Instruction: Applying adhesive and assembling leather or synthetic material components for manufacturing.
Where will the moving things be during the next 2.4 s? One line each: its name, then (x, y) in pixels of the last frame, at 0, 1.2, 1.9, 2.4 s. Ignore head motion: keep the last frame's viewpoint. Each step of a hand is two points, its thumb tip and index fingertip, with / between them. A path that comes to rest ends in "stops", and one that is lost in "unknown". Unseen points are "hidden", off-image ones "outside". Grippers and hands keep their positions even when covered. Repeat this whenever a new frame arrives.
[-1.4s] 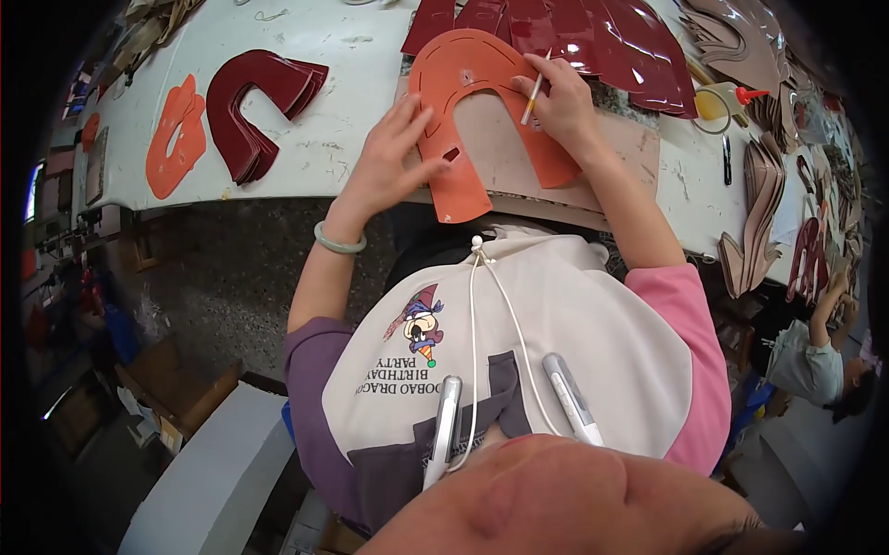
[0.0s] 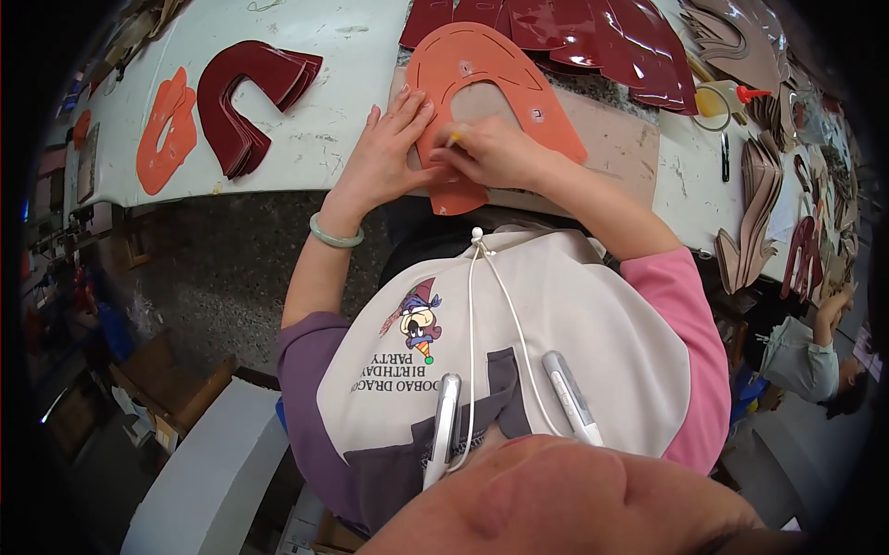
orange U-shaped template: (469, 58) (469, 56) (579, 10) (649, 121)
yellow and white marking pen: (451, 142) (564, 103) (639, 3) (628, 187)
glossy burgundy U-shaped leather piece: hidden (453, 150) outside hidden
glossy burgundy U-shaped leather piece: (236, 64) (236, 64) (234, 69) (173, 26)
left hand: (441, 172)/(434, 106) (431, 158)/(409, 89) (219, 104)/(191, 114) (147, 78)/(136, 81)
right hand: (444, 150)/(445, 145) (533, 92)/(541, 74) outside (632, 185)/(631, 166)

